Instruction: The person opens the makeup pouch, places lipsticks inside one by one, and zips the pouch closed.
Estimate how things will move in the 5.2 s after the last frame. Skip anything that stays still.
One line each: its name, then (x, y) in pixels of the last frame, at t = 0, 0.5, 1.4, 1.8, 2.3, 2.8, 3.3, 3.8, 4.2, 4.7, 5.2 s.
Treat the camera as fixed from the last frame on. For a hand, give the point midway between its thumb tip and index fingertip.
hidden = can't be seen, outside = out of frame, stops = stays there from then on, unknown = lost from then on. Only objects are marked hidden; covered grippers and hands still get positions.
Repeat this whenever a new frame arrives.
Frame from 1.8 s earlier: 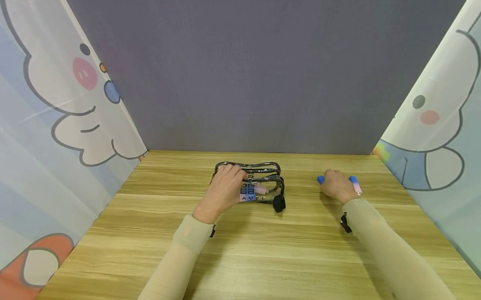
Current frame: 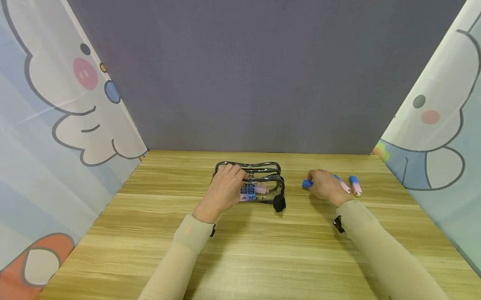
blue and pink lipstick: (308, 184) (305, 183) (298, 179) (296, 175) (294, 170) (290, 164) (284, 160) (277, 158) (272, 156) (266, 159) (262, 161)
right hand: (312, 187) (308, 186) (301, 181) (299, 178) (297, 171) (292, 166) (286, 162) (277, 159) (274, 159) (267, 161) (263, 163)

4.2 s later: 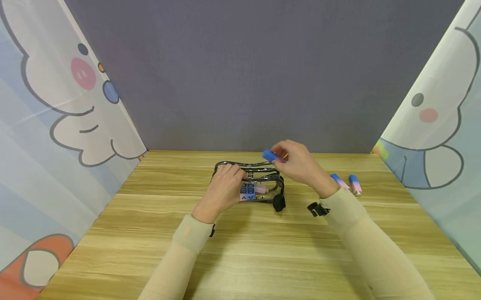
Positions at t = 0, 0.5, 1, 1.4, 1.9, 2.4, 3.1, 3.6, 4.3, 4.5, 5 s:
blue and pink lipstick: (271, 156) (265, 158) (261, 161) (259, 165) (257, 168) (256, 169) (262, 191) stops
right hand: (273, 158) (266, 161) (262, 163) (260, 167) (257, 171) (257, 171) (264, 170) (272, 170) (286, 171) (291, 171) (304, 168)

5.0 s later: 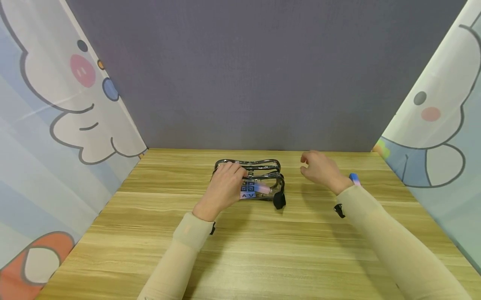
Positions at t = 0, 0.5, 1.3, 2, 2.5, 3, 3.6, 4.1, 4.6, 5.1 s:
blue and pink lipstick: hidden hidden hidden (333, 175) (334, 175) (333, 178) (328, 180) (324, 183) (317, 182) (312, 181)
right hand: (304, 166) (315, 166) (331, 171) (338, 177) (339, 181) (341, 185) (333, 183) (328, 184) (320, 183) (314, 184)

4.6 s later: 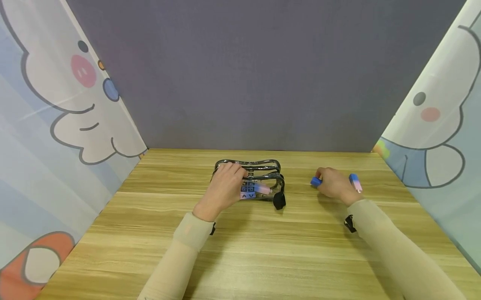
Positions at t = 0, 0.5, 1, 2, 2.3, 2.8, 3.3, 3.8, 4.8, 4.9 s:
blue and pink lipstick: (317, 182) (312, 182) (305, 179) (296, 172) (294, 170) (291, 166) (285, 161) (278, 157) (265, 155) (265, 155)
right hand: (320, 183) (314, 185) (306, 182) (299, 175) (298, 172) (293, 167) (287, 163) (281, 159) (266, 155) (265, 155)

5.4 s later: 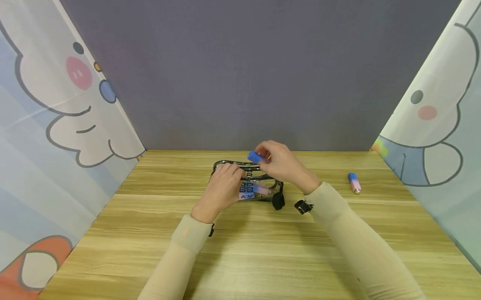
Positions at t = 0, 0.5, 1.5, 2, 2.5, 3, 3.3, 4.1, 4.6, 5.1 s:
blue and pink lipstick: (257, 158) (254, 162) (251, 167) (253, 194) stops
right hand: (257, 159) (254, 163) (251, 170) (252, 169) (257, 168) (263, 168) (271, 168) (297, 168) (310, 172) (324, 172)

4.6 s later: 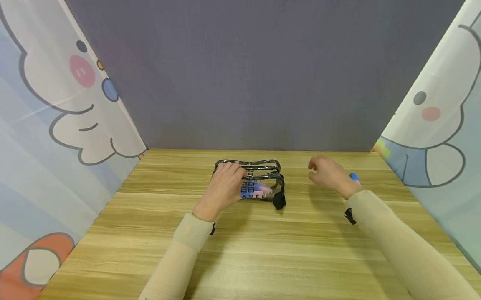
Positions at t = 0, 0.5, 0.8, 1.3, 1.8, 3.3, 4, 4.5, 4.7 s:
blue and pink lipstick: (356, 178) hidden hidden hidden hidden (346, 179) (338, 180) (332, 181) (330, 181)
right hand: (312, 172) (326, 172) (333, 173) (346, 174) (356, 181) (354, 183) (343, 183) (336, 183) (333, 183)

